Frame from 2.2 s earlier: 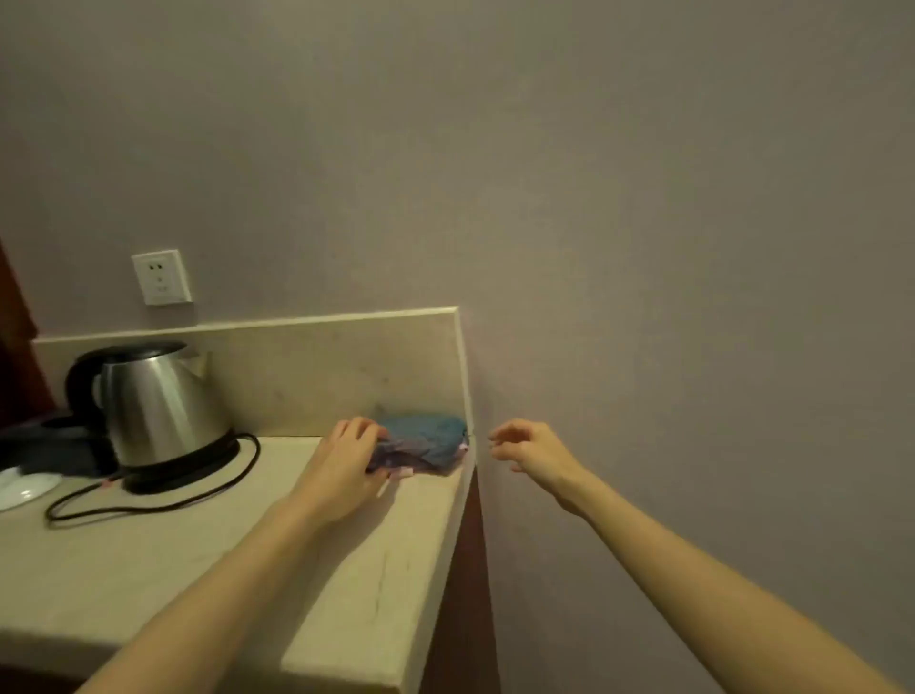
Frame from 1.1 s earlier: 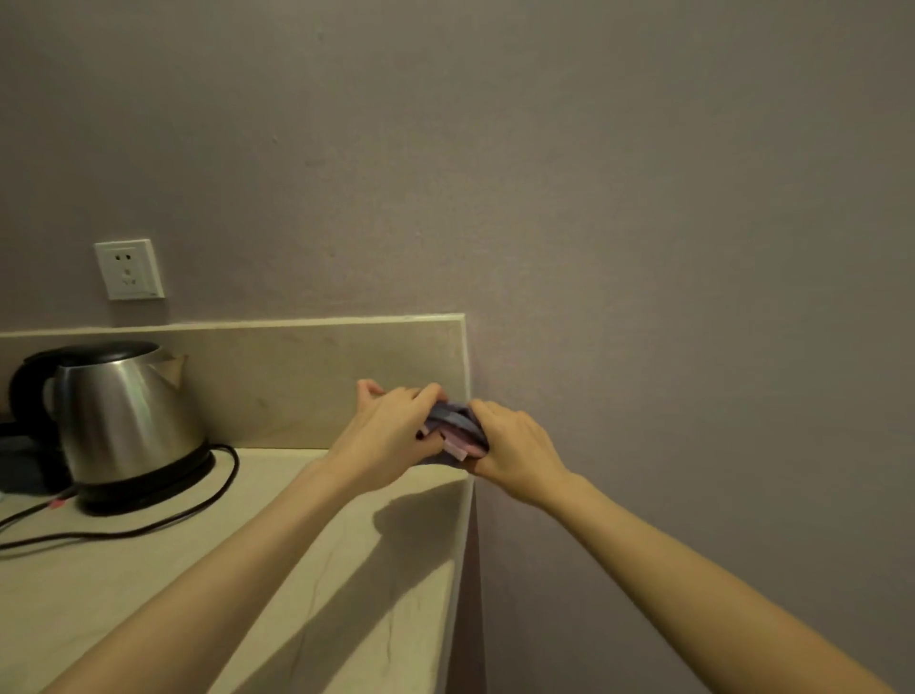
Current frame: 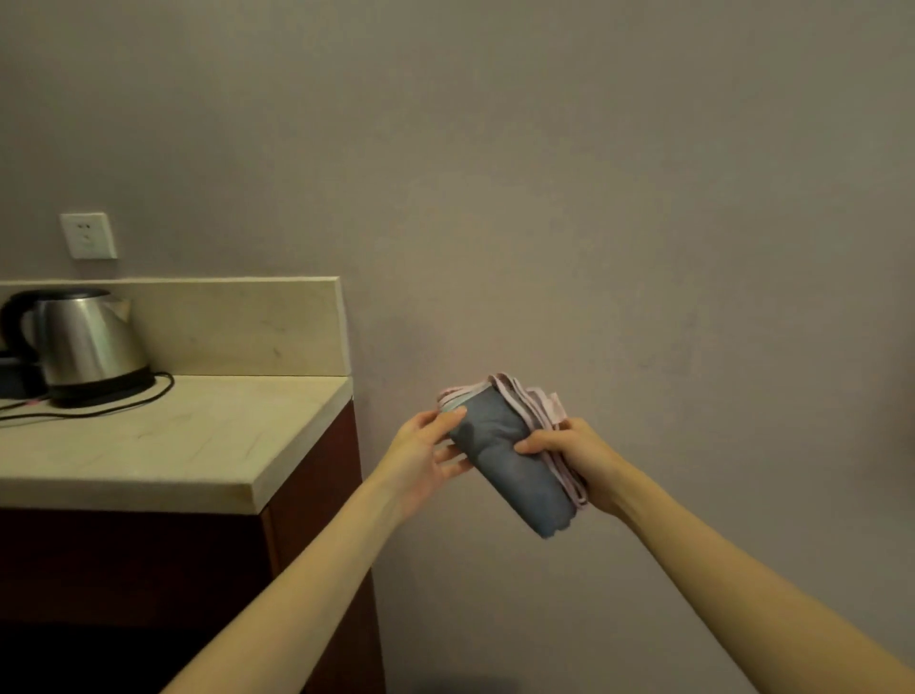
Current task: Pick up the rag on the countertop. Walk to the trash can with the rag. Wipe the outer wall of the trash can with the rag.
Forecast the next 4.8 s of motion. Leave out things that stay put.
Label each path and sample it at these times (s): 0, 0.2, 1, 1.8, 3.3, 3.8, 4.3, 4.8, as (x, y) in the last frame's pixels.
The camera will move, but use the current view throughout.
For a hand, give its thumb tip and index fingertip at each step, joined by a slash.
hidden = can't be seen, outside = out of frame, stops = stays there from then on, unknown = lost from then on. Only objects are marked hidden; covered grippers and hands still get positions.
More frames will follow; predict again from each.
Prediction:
blue-gray rag with pink edges: (515, 452) (513, 464) (494, 541) outside outside outside outside outside
left hand: (468, 413)/(467, 411) (481, 416)/(468, 399) (472, 516)/(467, 482) (497, 662)/(494, 642) outside outside outside outside
right hand: (515, 454)/(510, 446) (511, 475)/(504, 455) (493, 542)/(491, 509) (532, 685)/(528, 655) outside outside outside outside

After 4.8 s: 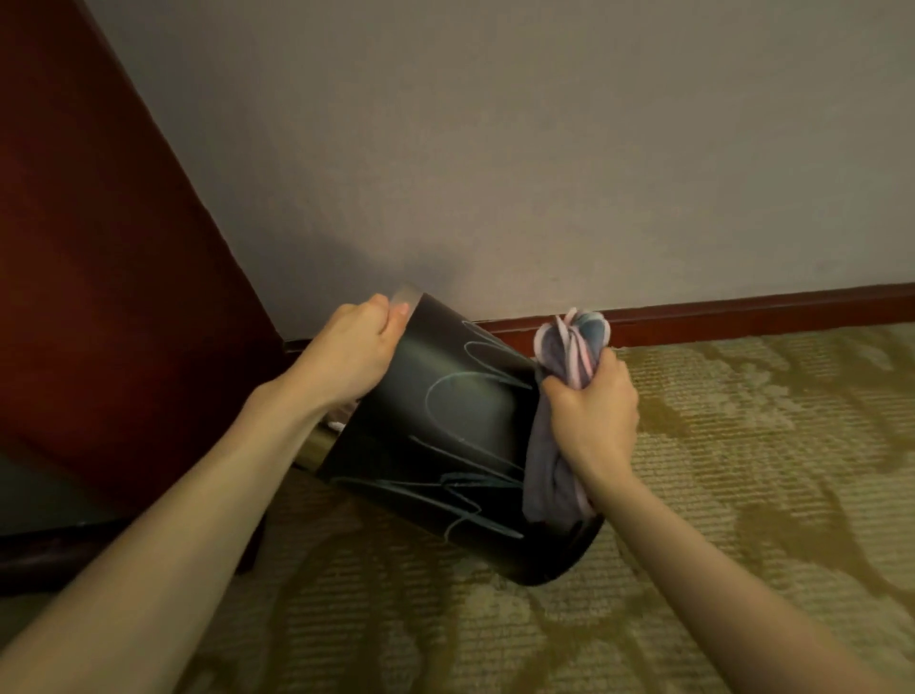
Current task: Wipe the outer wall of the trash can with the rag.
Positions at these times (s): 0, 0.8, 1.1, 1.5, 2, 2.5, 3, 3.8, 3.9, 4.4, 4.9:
blue-gray rag with pink edges: (563, 415) (580, 398) (542, 432) (525, 417) (554, 367) (540, 375) (513, 418) (539, 351) (545, 352) (530, 394) (539, 372)
black trash can with silver rim: (450, 438) (467, 447) (467, 441) (461, 438) (468, 437) (469, 438) (477, 430) (484, 439) (489, 441) (498, 443) (503, 445)
left hand: (402, 295)/(388, 327) (420, 315)/(404, 347) (415, 291)/(406, 335) (400, 292)/(388, 345) (403, 307)/(386, 360) (399, 302)/(391, 348) (409, 296)/(402, 346) (426, 311)/(401, 363) (433, 313)/(413, 365) (440, 298)/(438, 344) (475, 302)/(463, 351)
right hand: (549, 373)/(577, 360) (579, 362)/(588, 360) (518, 418)/(556, 411) (512, 404)/(535, 390) (538, 334)/(559, 331) (527, 343)/(544, 341) (497, 411)/(516, 389) (522, 315)/(541, 315) (529, 318)/(548, 319) (516, 374)/(542, 368) (539, 338)/(554, 338)

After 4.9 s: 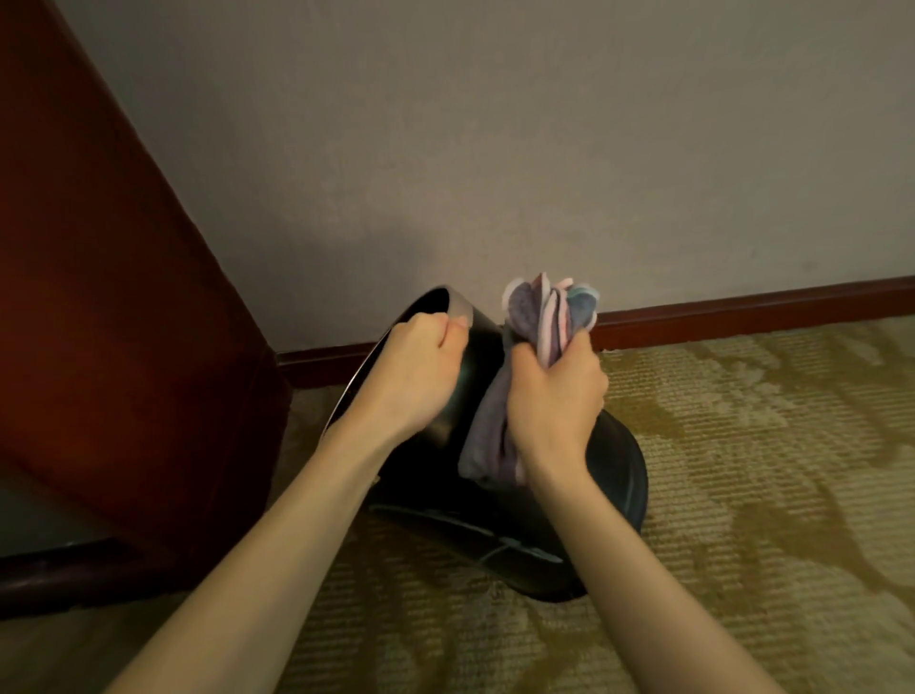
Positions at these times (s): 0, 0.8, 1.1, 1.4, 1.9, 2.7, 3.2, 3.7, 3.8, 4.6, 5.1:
blue-gray rag with pink edges: (526, 376) (518, 349) (478, 405) (497, 361) (494, 327) (502, 372) (479, 327) (590, 394) (612, 406) (504, 359) (603, 417)
black trash can with silver rim: (486, 449) (477, 456) (484, 450) (485, 453) (480, 450) (429, 450) (482, 444) (488, 438) (491, 436) (491, 444) (478, 439)
left hand: (460, 308)/(449, 357) (449, 326)/(439, 374) (435, 319)/(435, 361) (453, 313)/(452, 361) (422, 311)/(418, 355) (338, 323)/(353, 363) (427, 295)/(437, 337) (445, 284)/(443, 328) (446, 282)/(445, 324) (438, 297)/(439, 332) (431, 292)/(425, 320)
right hand: (525, 341)/(540, 341) (515, 306)/(528, 311) (468, 381)/(491, 365) (501, 322)/(514, 314) (479, 300)/(502, 296) (494, 343)/(519, 335) (474, 301)/(504, 284) (582, 385)/(597, 351) (602, 401)/(617, 373) (498, 339)/(530, 301) (589, 408)/(602, 385)

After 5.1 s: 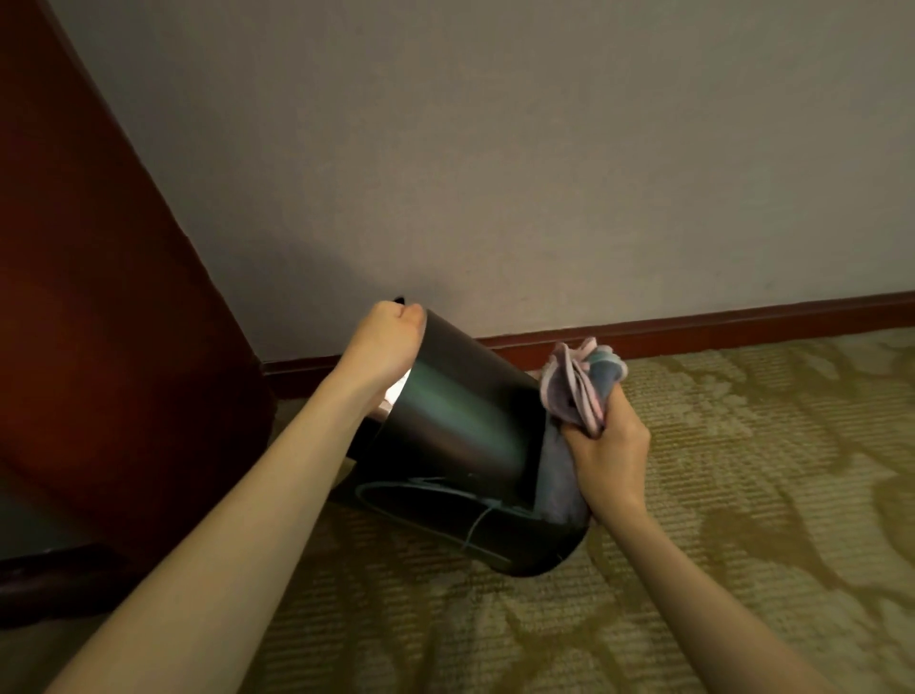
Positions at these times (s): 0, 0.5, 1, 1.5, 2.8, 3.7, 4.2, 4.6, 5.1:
blue-gray rag with pink edges: (575, 424) (644, 469) (773, 546) (737, 555) (560, 437) (503, 393) (459, 447) (459, 414) (488, 378)
black trash can with silver rim: (457, 444) (481, 450) (567, 470) (598, 487) (425, 482) (402, 465) (388, 457) (378, 454) (388, 454)
left hand: (415, 304)/(409, 330) (494, 323)/(488, 353) (704, 427)/(682, 432) (639, 538)/(588, 522) (334, 399)/(337, 437) (309, 383)/(314, 421) (284, 364)/(295, 414) (270, 372)/(278, 422) (282, 374)/(291, 419)
right hand: (562, 416)/(574, 394) (642, 449)/(655, 451) (770, 521)/(785, 521) (739, 527)/(748, 523) (560, 410)/(564, 401) (492, 371)/(505, 361) (441, 472)/(467, 440) (443, 405)/(470, 369) (468, 355)/(492, 348)

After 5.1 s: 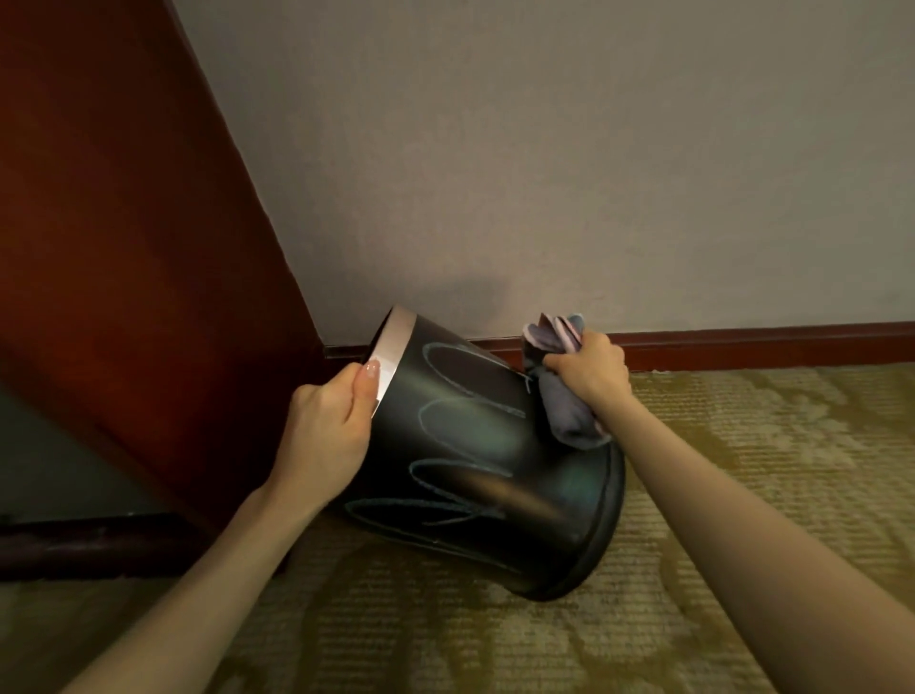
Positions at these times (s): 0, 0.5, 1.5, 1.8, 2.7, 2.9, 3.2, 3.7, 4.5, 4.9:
blue-gray rag with pink edges: (565, 381) (571, 404) (580, 392) (571, 382) (569, 444) (572, 411) (559, 371) (562, 373) (527, 424) (544, 369)
black trash can with silver rim: (473, 456) (474, 452) (468, 454) (463, 455) (499, 450) (497, 452) (489, 456) (493, 462) (492, 450) (495, 453)
left hand: (369, 363)/(374, 411) (386, 344)/(385, 392) (368, 360)/(369, 410) (362, 365)/(369, 410) (429, 348)/(425, 383) (429, 350)/(425, 385) (410, 362)/(404, 403) (420, 371)/(412, 415) (427, 338)/(422, 390) (431, 350)/(428, 399)
right hand: (545, 354)/(570, 349) (567, 391)/(587, 374) (569, 370)/(589, 366) (556, 361)/(575, 354) (551, 441)/(583, 414) (558, 396)/(584, 364) (546, 341)/(565, 336) (548, 345)/(570, 337) (510, 421)/(549, 388) (541, 338)/(559, 330)

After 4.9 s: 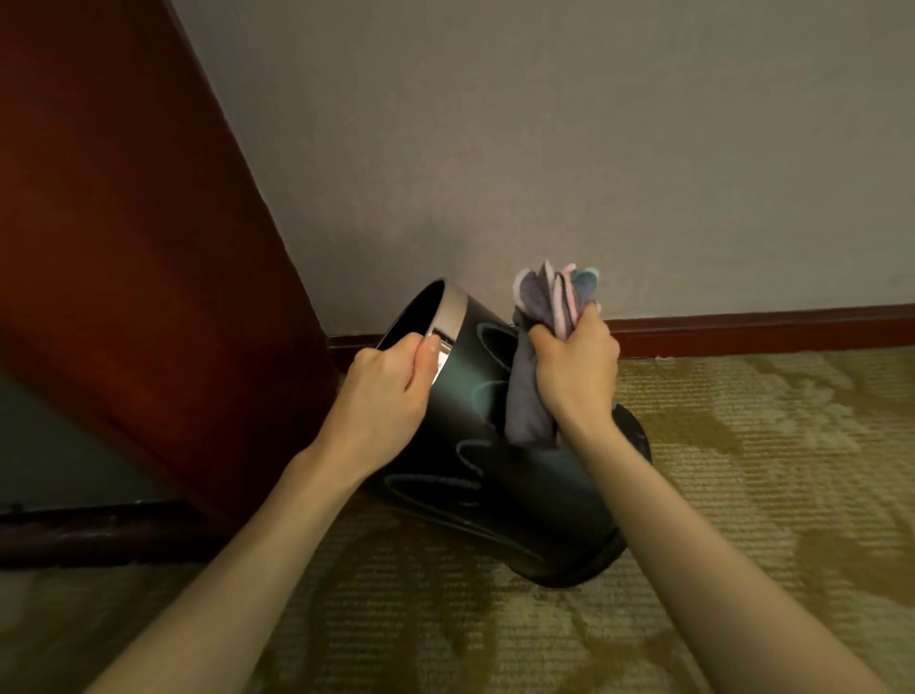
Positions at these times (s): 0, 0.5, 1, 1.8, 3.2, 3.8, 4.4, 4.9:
blue-gray rag with pink edges: (545, 353) (547, 341) (530, 386) (526, 320) (484, 314) (521, 337) (604, 388) (502, 333)
left hand: (431, 334)/(429, 383) (429, 350)/(419, 398) (443, 329)/(438, 388) (462, 355)/(451, 401) (433, 336)/(438, 380) (390, 367)/(388, 417) (420, 359)/(417, 415) (438, 326)/(440, 378)
right hand: (542, 323)/(560, 314) (532, 311)/(548, 311) (512, 385)/(545, 358) (515, 286)/(530, 281) (470, 286)/(495, 275) (504, 319)/(524, 308) (593, 360)/(607, 355) (494, 321)/(516, 290)

